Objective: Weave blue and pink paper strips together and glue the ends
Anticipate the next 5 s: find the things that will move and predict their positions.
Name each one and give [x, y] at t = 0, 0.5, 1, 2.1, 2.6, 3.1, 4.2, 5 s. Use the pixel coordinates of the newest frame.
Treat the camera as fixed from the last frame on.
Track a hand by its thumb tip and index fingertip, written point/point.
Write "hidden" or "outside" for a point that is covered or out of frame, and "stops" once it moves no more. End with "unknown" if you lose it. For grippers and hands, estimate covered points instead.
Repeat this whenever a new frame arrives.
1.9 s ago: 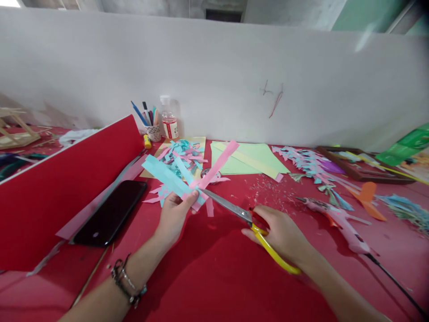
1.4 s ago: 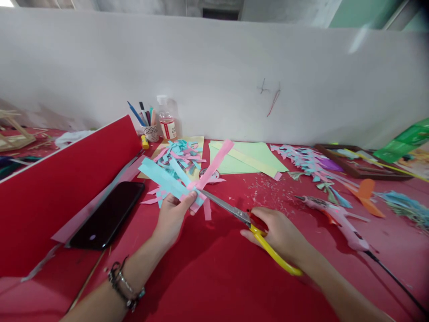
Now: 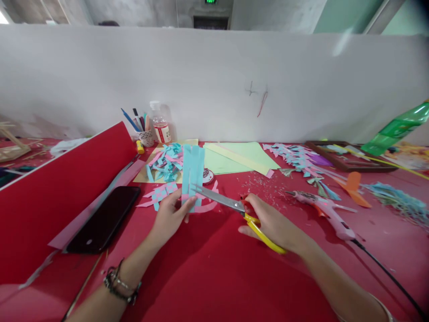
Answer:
yellow and red handled scissors: [243, 210] [245, 212] [243, 215] [243, 216] [257, 201] [268, 187] [241, 205] [241, 205]
woven blue and pink paper strips: [191, 183] [190, 182] [193, 186] [193, 186] [188, 186] [181, 187] [179, 196] [183, 204]
pink paper scrap: [214, 188] [214, 188] [214, 188] [214, 188] [214, 188] [214, 188] [227, 225] [226, 160]
left hand: [195, 198]/[193, 203] [186, 192]/[181, 205] [191, 196]/[188, 207] [190, 195]/[187, 207] [188, 193]/[187, 201] [183, 190]/[183, 185] [181, 194]/[188, 187] [185, 202]/[193, 196]
right hand: [242, 225]/[245, 209] [242, 223]/[249, 211] [242, 226]/[247, 218] [242, 226]/[254, 224] [248, 209]/[262, 212] [261, 194]/[266, 205] [228, 224]/[225, 230] [217, 187]/[221, 176]

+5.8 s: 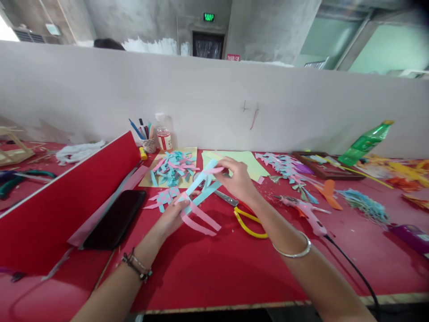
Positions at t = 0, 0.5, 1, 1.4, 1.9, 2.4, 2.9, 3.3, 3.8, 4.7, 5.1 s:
yellow and red handled scissors: [237, 206] [237, 206] [237, 206] [237, 206] [237, 206] [237, 210] [243, 201] stops
woven blue and pink paper strips: [189, 199] [186, 199] [182, 204] [178, 209] [151, 197] [156, 192] [156, 192] [158, 194] stops
small round patterned tin: [199, 181] [199, 181] [199, 181] [199, 181] [199, 181] [199, 181] [199, 181] [199, 181] [199, 181] [205, 182] [212, 174]
pink paper scrap: [217, 170] [217, 171] [219, 155] [198, 149] hidden hidden hidden hidden hidden hidden hidden
right hand: [213, 172]/[211, 175] [212, 171]/[208, 171] [213, 147]/[213, 151] [198, 159]/[202, 163] [193, 152]/[192, 149] [217, 197]/[217, 196] [229, 186]/[230, 186] [203, 171]/[200, 174] [198, 173]/[198, 170] [203, 191]/[200, 177] [210, 184]/[209, 172]

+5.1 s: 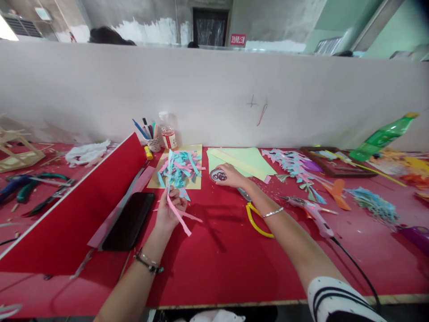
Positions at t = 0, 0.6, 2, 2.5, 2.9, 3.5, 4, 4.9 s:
right hand: [217, 184]/[215, 173] [210, 197]/[207, 194] [219, 222]/[214, 222] [214, 233]/[212, 230] [213, 229]/[212, 230] [205, 231]/[205, 231] [225, 201]/[226, 200] [238, 198]/[220, 194]

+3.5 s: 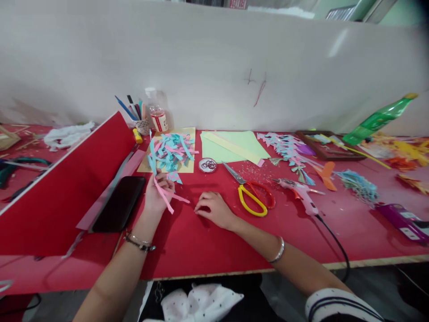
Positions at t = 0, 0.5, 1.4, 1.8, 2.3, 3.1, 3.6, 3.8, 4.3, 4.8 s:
woven blue and pink paper strips: [156, 182] [156, 183] [155, 182] [157, 184] [185, 186] [211, 186] [219, 192] [220, 189] [229, 172] [225, 160]
left hand: [157, 172]/[158, 172] [157, 172]/[158, 171] [157, 171]/[158, 171] [158, 170]/[158, 172] [184, 178]/[181, 183] [212, 198]/[193, 205] [218, 206]/[198, 211] [214, 202]/[193, 207] [196, 196]/[190, 208] [199, 198]/[203, 188]
right hand: [196, 212]/[196, 212] [216, 183]/[217, 182] [228, 180]/[211, 176] [230, 128]/[221, 129] [223, 145]/[213, 146] [236, 193]/[234, 197] [231, 191]/[233, 199] [232, 188]/[237, 198] [238, 174]/[239, 182] [230, 165]/[226, 162]

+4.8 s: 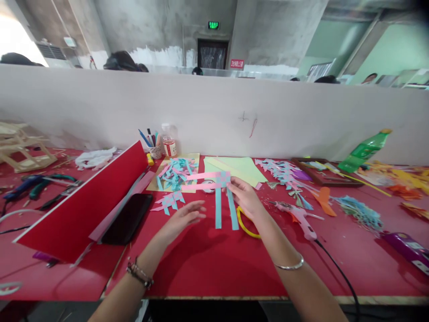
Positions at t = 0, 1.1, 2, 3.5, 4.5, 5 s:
yellow and red handled scissors: [243, 213] [243, 213] [240, 203] [238, 206] [232, 215] [232, 215]
woven blue and pink paper strips: [222, 180] [222, 192] [202, 188] [189, 183] stops
left hand: [199, 213]/[203, 205] [193, 194]/[189, 194] [202, 197]/[198, 208] [188, 192]/[188, 197] stops
right hand: [226, 185]/[223, 182] [225, 195]/[223, 203] [246, 212]/[247, 210] [232, 214]/[237, 215] [232, 222]/[240, 223] [231, 223]/[239, 224]

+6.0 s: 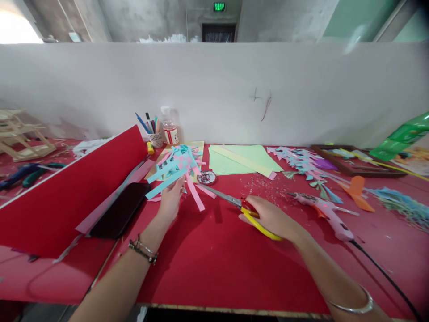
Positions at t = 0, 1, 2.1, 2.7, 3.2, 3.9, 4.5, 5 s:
yellow and red handled scissors: [241, 205] [243, 208] [241, 211] [255, 187] [266, 186] [256, 191] [249, 197] [246, 202]
woven blue and pink paper strips: [186, 165] [187, 167] [196, 173] [192, 184] [237, 206] [238, 211] [196, 170] [192, 167]
short pink paper offcut: hidden hidden [204, 202] [215, 230] stops
left hand: [185, 178]/[184, 180] [189, 178]/[191, 178] [195, 182]/[199, 182] [200, 187]/[201, 186] [216, 201]/[219, 189] [229, 213]/[230, 216] [187, 178]/[189, 177] [183, 176]/[183, 175]
right hand: [241, 215]/[246, 212] [242, 218]/[245, 213] [239, 222]/[251, 220] [250, 193]/[255, 206] [241, 204]/[250, 201] [240, 206]/[245, 205] [244, 207]/[253, 204] [242, 212]/[252, 210]

